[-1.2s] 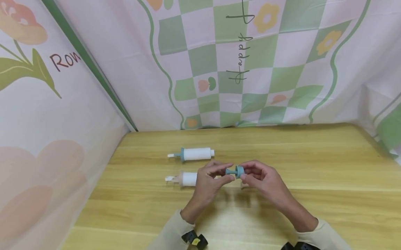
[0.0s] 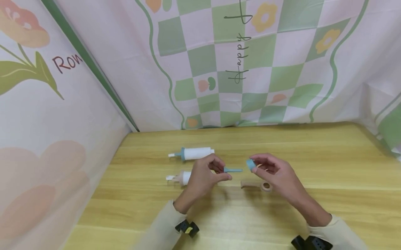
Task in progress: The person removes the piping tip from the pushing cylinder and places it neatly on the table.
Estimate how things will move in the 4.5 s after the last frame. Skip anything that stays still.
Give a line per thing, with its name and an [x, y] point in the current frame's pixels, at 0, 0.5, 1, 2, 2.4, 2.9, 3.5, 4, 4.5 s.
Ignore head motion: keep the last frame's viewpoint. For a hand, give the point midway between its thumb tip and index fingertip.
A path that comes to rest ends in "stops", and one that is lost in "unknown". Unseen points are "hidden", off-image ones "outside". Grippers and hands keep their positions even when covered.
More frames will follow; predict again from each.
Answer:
long blue piping tip: [232, 170] [230, 158] [231, 138] [239, 150] [240, 154] [241, 156] [242, 159] stops
blue ring cap: [251, 165] [260, 156] [264, 148] [260, 151] [258, 153] [259, 155] stops
left hand: [237, 173] [234, 164] [233, 144] [242, 152] [243, 156] [245, 157] stops
right hand: [260, 164] [269, 155] [271, 148] [266, 152] [265, 153] [265, 156] [266, 156] [270, 154] [277, 152]

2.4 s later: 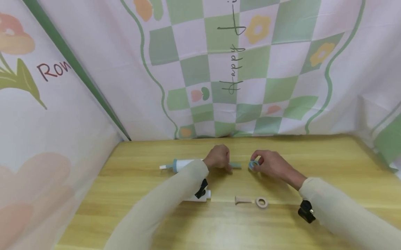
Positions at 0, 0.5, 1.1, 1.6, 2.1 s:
right hand: [260, 165] [259, 168] [261, 168] [265, 166] [272, 164]

